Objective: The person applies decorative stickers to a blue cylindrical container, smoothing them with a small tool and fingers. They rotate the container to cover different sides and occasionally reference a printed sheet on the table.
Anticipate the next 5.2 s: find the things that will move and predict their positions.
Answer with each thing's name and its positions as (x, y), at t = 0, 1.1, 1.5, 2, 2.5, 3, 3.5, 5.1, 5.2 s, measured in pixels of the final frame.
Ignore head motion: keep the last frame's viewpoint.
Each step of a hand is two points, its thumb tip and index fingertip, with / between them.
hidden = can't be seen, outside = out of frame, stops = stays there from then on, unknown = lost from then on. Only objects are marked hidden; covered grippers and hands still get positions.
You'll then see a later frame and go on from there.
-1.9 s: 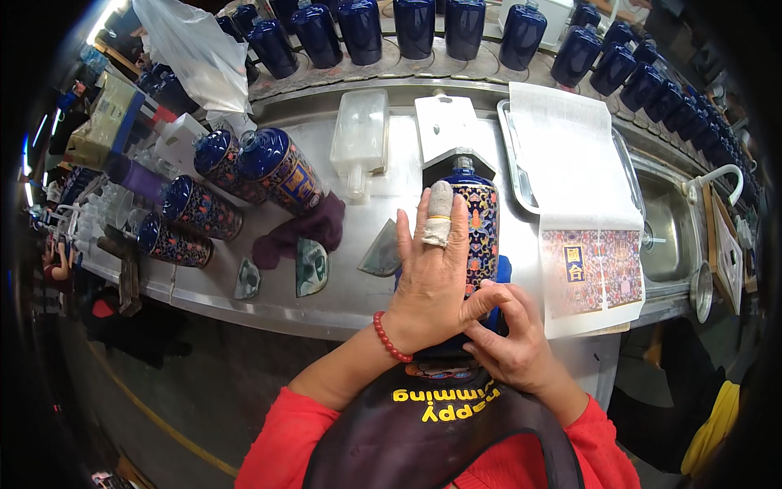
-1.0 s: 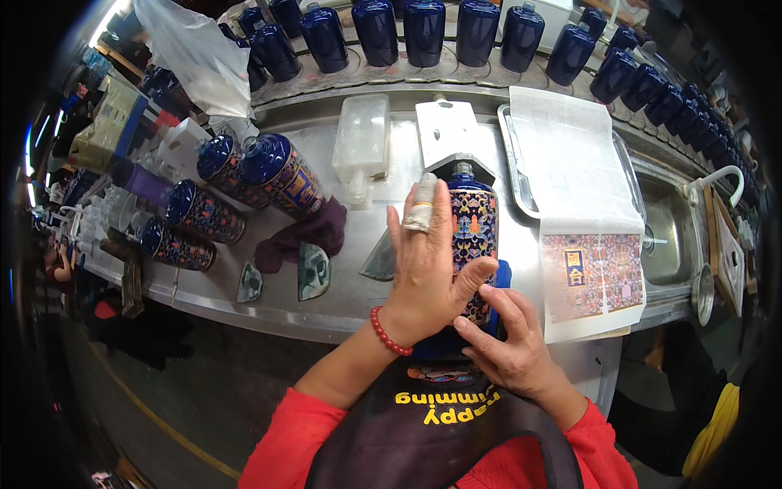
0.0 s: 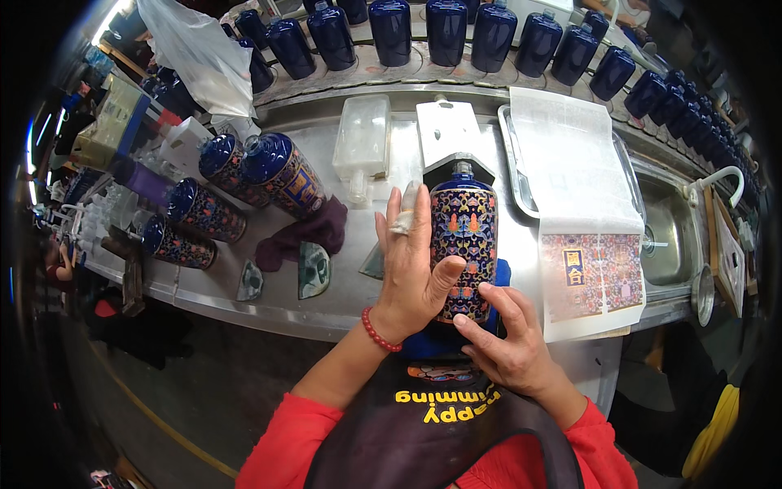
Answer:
small black squeegee: hidden (532, 278) (508, 277) (459, 206) (456, 322) (530, 232) hidden hidden hidden
left hand: (474, 273)/(418, 182) (454, 331)/(432, 273) (465, 337)/(453, 284) (458, 320)/(428, 260) (466, 322)/(428, 255) (482, 346)/(451, 233) (494, 338)/(467, 229) (492, 322)/(468, 245) (492, 322)/(468, 245)
right hand: (471, 345)/(460, 320) (525, 275)/(536, 255) (512, 258)/(520, 238) (462, 224)/(460, 205) (480, 316)/(471, 315) (528, 243)/(530, 208) (492, 277)/(484, 234) (493, 289)/(482, 245) (493, 289)/(482, 245)

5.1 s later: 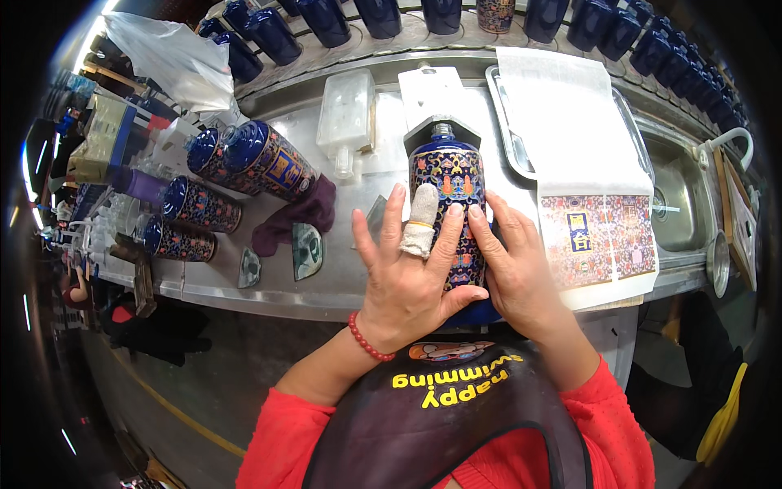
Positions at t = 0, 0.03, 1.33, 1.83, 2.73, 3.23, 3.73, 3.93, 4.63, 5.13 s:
left hand: (486, 294)/(454, 211) (486, 293)/(455, 212) (480, 289)/(447, 206) (477, 307)/(445, 223) (479, 307)/(443, 224) (477, 307)/(442, 223) (475, 309)/(437, 226) (468, 316)/(436, 237) (479, 312)/(445, 239) (474, 315)/(442, 244)
right hand: (489, 257)/(471, 211) (490, 257)/(471, 211) (487, 261)/(471, 212) (486, 269)/(464, 227) (491, 258)/(464, 221) (492, 256)/(466, 222) (489, 270)/(466, 242) (492, 273)/(467, 247) (488, 278)/(466, 250) (487, 283)/(463, 256)

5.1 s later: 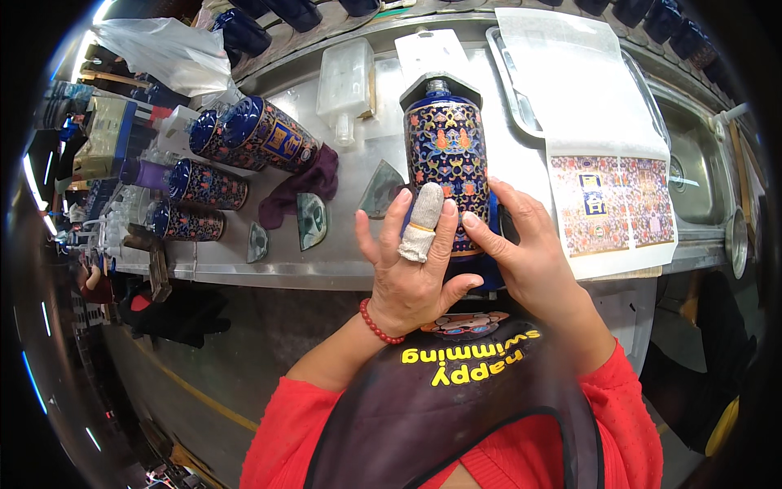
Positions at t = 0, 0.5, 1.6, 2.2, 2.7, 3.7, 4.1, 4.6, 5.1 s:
small black squeegee: (507, 220) (507, 220) (507, 220) (507, 220) (507, 220) hidden hidden hidden (521, 172)
left hand: (480, 280)/(444, 205) (468, 279)/(436, 204) (479, 272)/(444, 197) (481, 267)/(444, 189) (487, 264)/(447, 185) (483, 270)/(450, 198) (474, 264)/(430, 190) (472, 270)/(433, 197) (459, 260)/(459, 189)
right hand: (495, 247)/(466, 217) (500, 238)/(471, 200) (493, 233)/(466, 197) (491, 228)/(466, 189) (490, 228)/(465, 189) (492, 226)/(467, 190) (485, 215)/(455, 186) (490, 195)/(465, 169) (516, 182)/(511, 148)

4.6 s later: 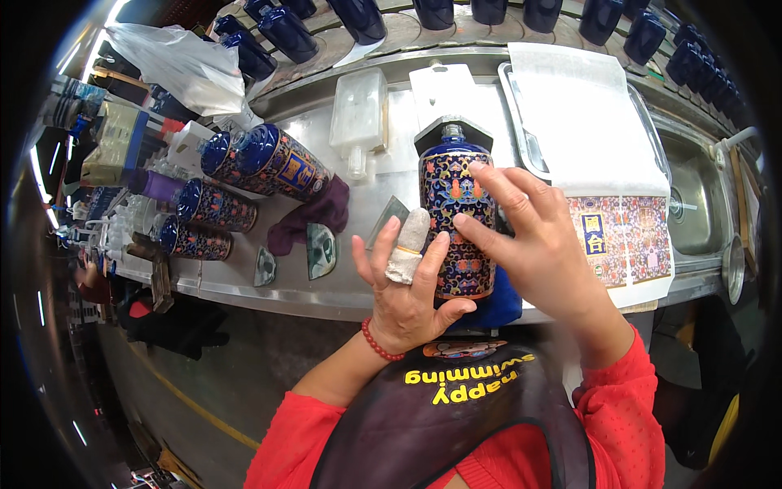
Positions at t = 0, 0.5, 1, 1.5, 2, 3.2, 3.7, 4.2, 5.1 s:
small black squeegee: hidden (528, 219) (534, 234) (476, 311) (521, 247) (497, 247) (507, 246) (491, 255) (506, 245)
left hand: (477, 310)/(443, 239) (465, 301)/(468, 232) (474, 306)/(474, 244) (454, 310)/(443, 238) (471, 305)/(460, 236) (471, 307)/(458, 248) (472, 297)/(459, 241) (470, 306)/(456, 251) (465, 291)/(454, 239)
right hand: (497, 240)/(475, 215) (522, 226)/(520, 196) (522, 233)/(534, 216) (491, 315)/(486, 303) (515, 253)/(521, 239) (513, 257)/(506, 243) (519, 259)/(514, 239) (507, 263)/(500, 249) (518, 256)/(511, 239)

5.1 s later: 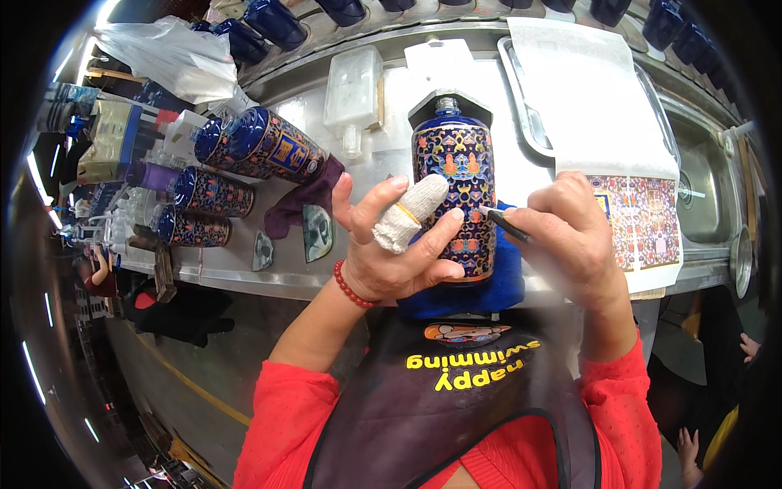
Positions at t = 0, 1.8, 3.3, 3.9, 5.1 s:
small black squeegee: (506, 225) hidden (500, 224) (507, 244) (515, 246)
left hand: (463, 274)/(452, 218) (478, 283)/(462, 222) (465, 294)/(450, 225) (473, 318)/(449, 247) (470, 316)/(468, 269)

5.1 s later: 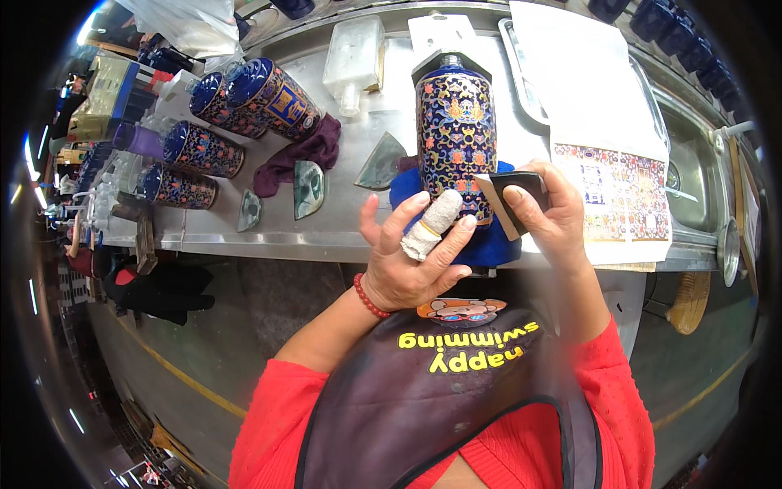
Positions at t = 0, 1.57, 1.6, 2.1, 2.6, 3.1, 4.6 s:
small black squeegee: (513, 199) (512, 194) (512, 194) (471, 212) (453, 159) (484, 180) (492, 58)
left hand: (467, 270)/(465, 221) (460, 262)/(460, 225) (459, 263)/(460, 225) (459, 232)/(424, 161) (465, 230)/(420, 152) (470, 228)/(426, 146) (476, 231)/(425, 147)
right hand: (506, 189)/(510, 182) (503, 196)/(511, 179) (503, 196)/(511, 178) (477, 213)/(474, 196) (483, 167)/(466, 154) (511, 221)/(491, 204) (484, 86)/(482, 82)

